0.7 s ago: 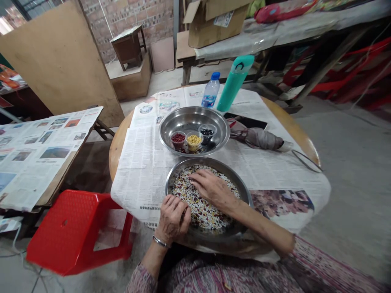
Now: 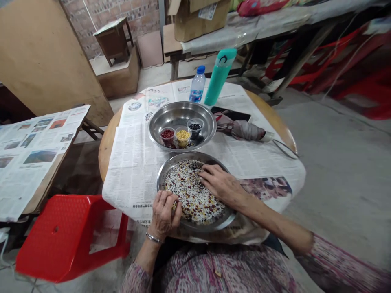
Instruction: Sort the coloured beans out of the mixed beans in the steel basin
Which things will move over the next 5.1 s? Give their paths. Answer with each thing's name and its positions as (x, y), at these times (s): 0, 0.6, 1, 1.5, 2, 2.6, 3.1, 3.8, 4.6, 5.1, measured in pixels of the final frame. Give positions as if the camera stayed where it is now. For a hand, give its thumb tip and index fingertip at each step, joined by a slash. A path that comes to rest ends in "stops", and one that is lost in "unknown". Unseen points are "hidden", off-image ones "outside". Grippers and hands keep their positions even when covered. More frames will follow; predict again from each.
left hand: (179, 203)/(181, 203) (182, 204)/(180, 214) stops
right hand: (205, 181)/(199, 179) (209, 203)/(202, 195) (188, 208)/(184, 210) (185, 185)/(181, 181) (200, 207)/(196, 207) (187, 176)/(183, 171) (198, 200)/(197, 202) (195, 198)/(189, 198) (186, 188)/(179, 183) (193, 178)/(185, 180)

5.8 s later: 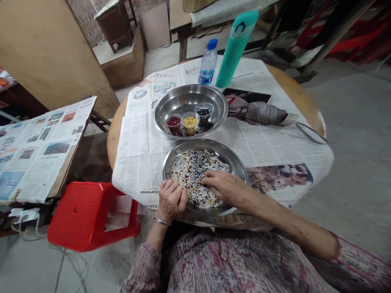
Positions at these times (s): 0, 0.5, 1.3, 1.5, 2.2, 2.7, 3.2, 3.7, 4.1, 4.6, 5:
left hand: (184, 189)/(183, 198) (184, 189)/(183, 197) (181, 188)/(183, 187) (186, 187)/(188, 184) (210, 182)/(215, 183) (194, 186)/(203, 189) (203, 176)/(211, 177) (190, 168)/(187, 158) (193, 167)/(203, 163) (220, 196)/(222, 189) (184, 164)/(188, 162)
right hand: (211, 184)/(202, 187) (193, 177)/(187, 176) (210, 175)/(202, 175) (221, 175)/(208, 170) (232, 175)/(218, 166) (226, 176)/(213, 172) (225, 176)/(214, 171) (225, 176)/(214, 171) (229, 175)/(216, 171) (231, 175)/(220, 170) (231, 175)/(220, 170)

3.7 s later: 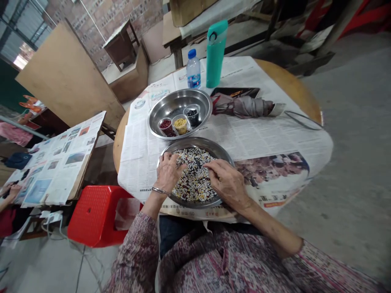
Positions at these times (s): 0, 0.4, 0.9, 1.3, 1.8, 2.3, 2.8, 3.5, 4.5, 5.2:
left hand: (183, 166)/(180, 157) (185, 164)/(195, 160) (212, 191)/(213, 183) (176, 162)/(181, 161) (197, 163)/(200, 157) (194, 196)/(197, 199) (194, 169)/(198, 162) (200, 191)/(207, 190) (185, 183)/(187, 184) (191, 181)/(196, 182)

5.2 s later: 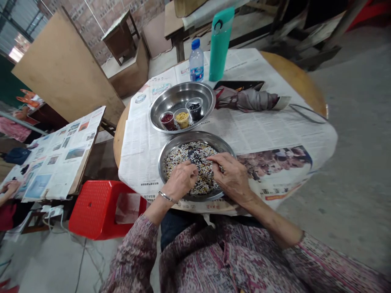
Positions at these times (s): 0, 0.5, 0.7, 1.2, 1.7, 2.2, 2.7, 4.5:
left hand: (193, 175)/(197, 176) (183, 180)/(187, 172) (187, 167)/(196, 162) (202, 168)/(206, 161) (194, 178)/(201, 178) (204, 168)/(209, 162) (191, 180)/(196, 182) (196, 190)/(196, 177)
right hand: (216, 163)/(205, 160) (216, 163)/(206, 160) (216, 163)/(207, 160) (216, 163)/(206, 160) (216, 163)/(206, 160) (216, 164)/(206, 160) (215, 164)/(206, 160) (220, 182)/(220, 170)

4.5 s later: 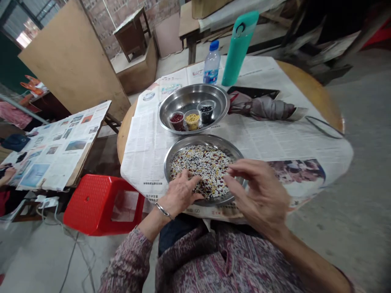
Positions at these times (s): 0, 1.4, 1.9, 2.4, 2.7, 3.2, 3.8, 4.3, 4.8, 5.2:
left hand: (202, 193)/(202, 180) (223, 172)/(229, 171) (201, 187)/(196, 170) (211, 160)/(215, 152) (231, 177)/(230, 160) (193, 169)/(192, 163) (204, 177)/(208, 179) (212, 174)/(219, 174) (185, 167)/(186, 165) (204, 169)/(214, 164)

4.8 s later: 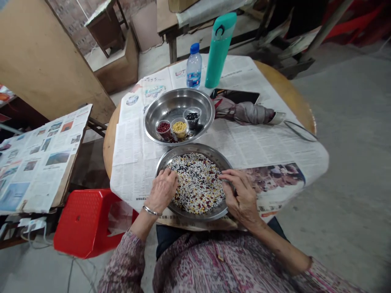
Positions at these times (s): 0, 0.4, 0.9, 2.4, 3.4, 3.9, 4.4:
left hand: (177, 180)/(178, 178) (195, 181)/(204, 175) (192, 183)/(198, 182) (203, 170)/(208, 167) (216, 190)/(212, 166) (181, 195)/(184, 191) (176, 197)/(178, 199)
right hand: (224, 184)/(218, 178) (224, 184)/(218, 178) (224, 184)/(217, 178) (224, 183)/(217, 178) (226, 183)/(220, 175) (223, 185)/(215, 183) (191, 197)/(181, 197)

